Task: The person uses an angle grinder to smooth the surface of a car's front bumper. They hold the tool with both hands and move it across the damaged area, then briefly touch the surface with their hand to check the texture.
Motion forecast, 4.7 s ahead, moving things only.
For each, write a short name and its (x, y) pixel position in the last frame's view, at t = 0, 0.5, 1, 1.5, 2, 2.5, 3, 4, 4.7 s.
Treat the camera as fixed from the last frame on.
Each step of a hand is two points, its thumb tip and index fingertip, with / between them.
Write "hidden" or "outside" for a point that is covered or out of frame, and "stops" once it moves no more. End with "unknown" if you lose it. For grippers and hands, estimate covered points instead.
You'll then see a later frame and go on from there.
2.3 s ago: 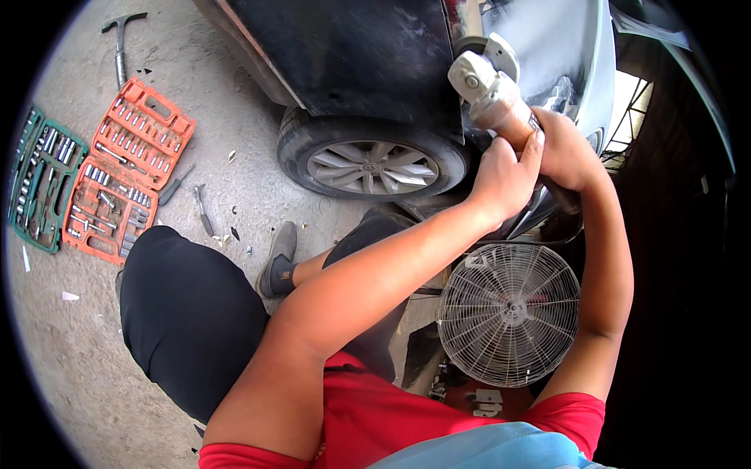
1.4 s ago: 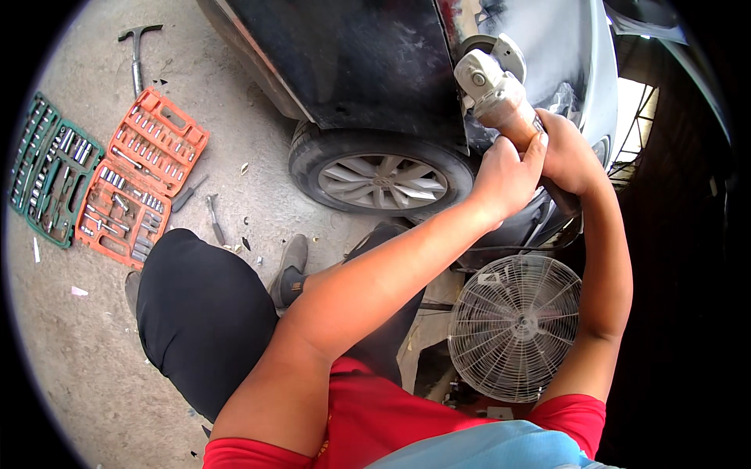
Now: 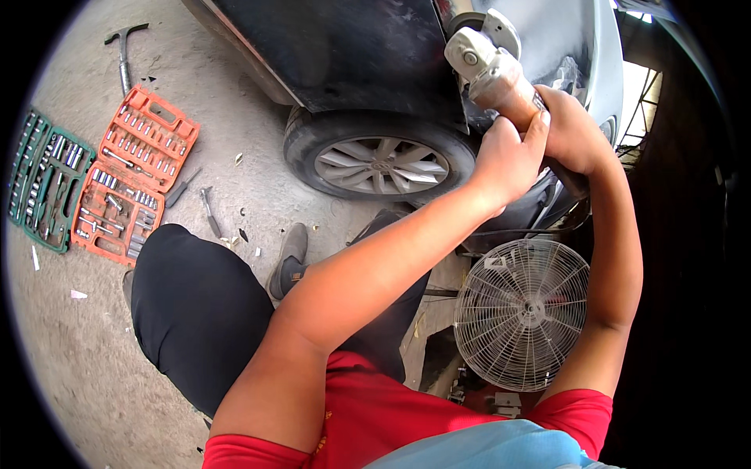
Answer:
orange and grey angle grinder: (520, 108) (521, 146) (523, 69) (524, 30) (531, 1) outside outside outside (535, 9)
left hand: (538, 118)/(532, 138) (539, 154)/(528, 170) (546, 79)/(533, 97) (542, 39)/(503, 63) (556, 5)/(515, 47) outside/(521, 32) outside/(521, 31) outside/(514, 15) (555, 13)/(512, 51)
right hand: (520, 131)/(526, 109) (517, 172)/(526, 153) (518, 94)/(524, 79) (516, 49)/(508, 37) (528, 25)/(515, 17) (537, 15)/(524, 11) (541, 17)/(528, 12) outside (531, 33)/(518, 27)

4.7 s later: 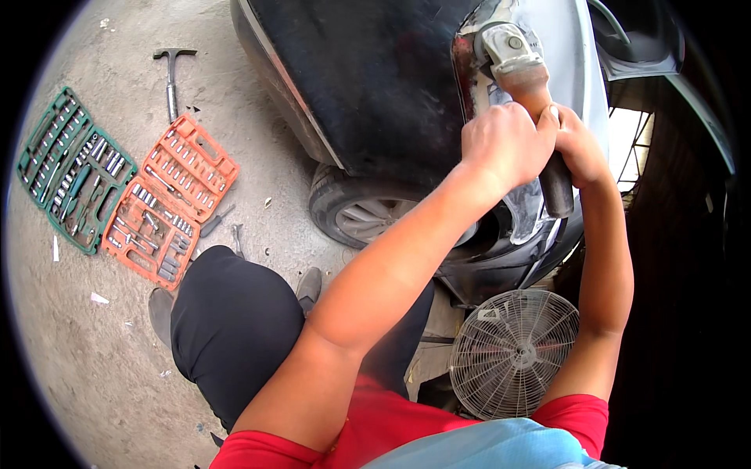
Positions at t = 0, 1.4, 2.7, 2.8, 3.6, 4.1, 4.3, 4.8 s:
orange and grey angle grinder: (536, 106) (528, 102) (526, 118) (526, 116) (540, 111) (533, 102) (537, 118) (526, 119)
left hand: (551, 112)/(515, 139) (540, 104)/(511, 139) (540, 124)/(505, 150) (539, 121)/(505, 149) (550, 111)/(520, 137) (543, 104)/(514, 136) (552, 122)/(520, 149) (539, 127)/(509, 148)
right hand: (531, 128)/(522, 118) (528, 126)/(518, 121) (521, 138)/(512, 124) (521, 136)/(512, 122) (537, 126)/(522, 115) (531, 123)/(516, 115) (536, 136)/(522, 124) (521, 140)/(514, 119)

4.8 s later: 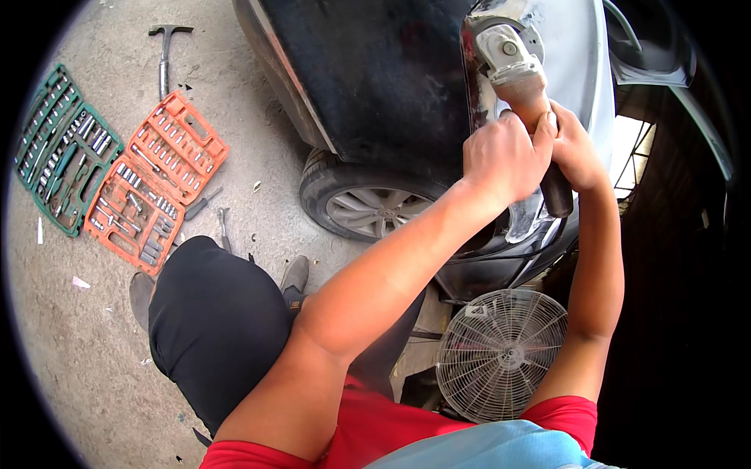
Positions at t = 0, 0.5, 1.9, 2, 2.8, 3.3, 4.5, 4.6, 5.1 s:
orange and grey angle grinder: (534, 113) (532, 134) (512, 148) (513, 141) (519, 143) (522, 170) (521, 142) (516, 166) (521, 171)
left hand: (548, 122)/(513, 143) (547, 140)/(516, 161) (528, 155)/(500, 165) (529, 150)/(501, 162) (534, 152)/(516, 162) (531, 178)/(518, 187) (533, 145)/(517, 157) (532, 176)/(513, 185) (530, 178)/(516, 186)
right hand: (528, 134)/(521, 113) (525, 156)/(521, 133) (510, 170)/(510, 149) (512, 163)/(511, 143) (516, 164)/(523, 148) (514, 187)/(527, 171) (514, 159)/(524, 145) (514, 187)/(524, 172) (516, 189)/(521, 177)

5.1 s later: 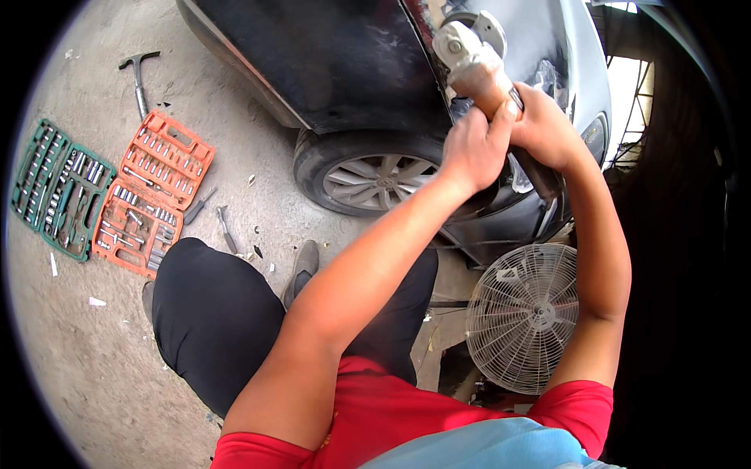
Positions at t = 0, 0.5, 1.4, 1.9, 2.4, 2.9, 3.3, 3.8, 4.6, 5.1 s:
orange and grey angle grinder: (498, 102) (522, 219) (456, 227) (427, 216) (430, 220) (429, 222) (429, 222) (427, 219) (416, 211) (438, 219)
left hand: (507, 106)/(499, 121) (522, 241)/(489, 219) (432, 241)/(450, 217) (456, 224)/(464, 190) (477, 141)/(509, 108) (493, 129)/(532, 112) (514, 107)/(545, 78) (496, 145)/(528, 128) (457, 149)/(481, 143) (424, 217)/(426, 205)
right hand: (493, 121)/(500, 109) (503, 230)/(502, 205) (462, 218)/(449, 208) (441, 209)/(433, 205) (442, 213)/(434, 210) (441, 214)/(431, 209) (440, 216)/(432, 213) (439, 213)/(429, 208) (431, 204)/(421, 201) (449, 206)/(439, 202)

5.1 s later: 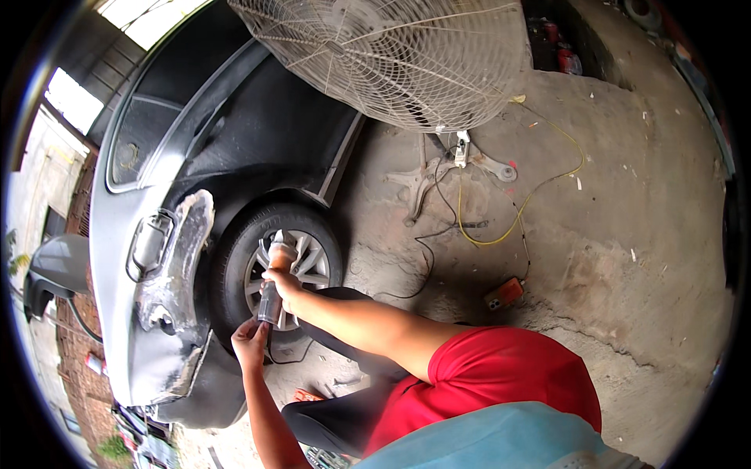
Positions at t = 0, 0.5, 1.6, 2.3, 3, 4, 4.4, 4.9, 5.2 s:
orange and grey angle grinder: (277, 274) (269, 268) (313, 349) (335, 368) (337, 359) (322, 354) (320, 349) (330, 347) (333, 344)
left hand: (265, 325)/(260, 318) (258, 320)/(256, 316) (340, 363)/(338, 363) (344, 372)/(355, 371) (343, 367)/(352, 369) (338, 369)/(337, 366) (339, 370)/(330, 367) (349, 364)/(341, 365) (354, 364)/(342, 364)
right hand: (262, 273)/(265, 277) (250, 270)/(252, 274) (309, 358)/(314, 362) (331, 373)/(338, 375) (331, 364)/(338, 365) (315, 354)/(324, 361) (314, 353)/(323, 356) (327, 352)/(335, 353) (331, 349)/(337, 350)

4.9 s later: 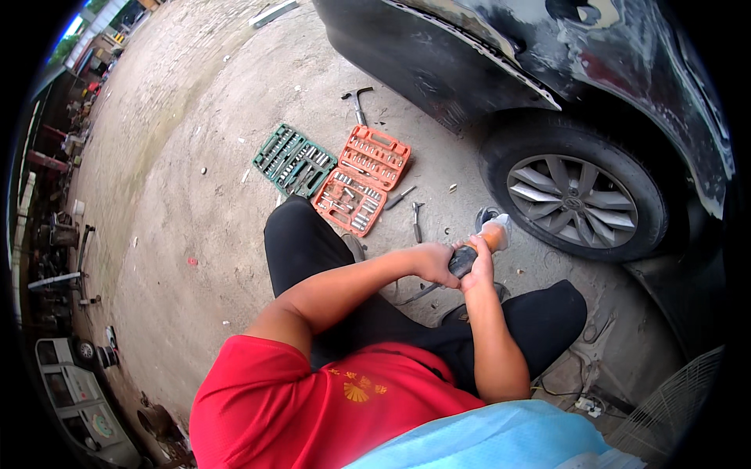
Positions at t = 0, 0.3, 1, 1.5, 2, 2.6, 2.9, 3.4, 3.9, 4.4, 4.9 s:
orange and grey angle grinder: (479, 245) (481, 247) (489, 245) (478, 242) (484, 244) (504, 242) (493, 238) (492, 240) (492, 243) (492, 244) (499, 244)
left hand: (455, 287)/(451, 252) (453, 287)/(452, 253) (457, 275)/(458, 248) (453, 280)/(449, 243) (455, 278)/(460, 238) (464, 277)/(472, 235) (462, 281)/(456, 263) (464, 284)/(449, 264) (464, 286)/(449, 265) (464, 286)/(449, 265) (464, 288)/(452, 260)
right hand: (471, 234)/(467, 238) (473, 235)/(470, 240) (485, 227)/(478, 236) (465, 227)/(462, 231) (471, 228)/(470, 232) (498, 225)/(493, 227) (487, 229)/(483, 230) (483, 231)/(482, 233) (483, 234)/(481, 236) (484, 235)/(482, 238) (495, 234)/(486, 235)

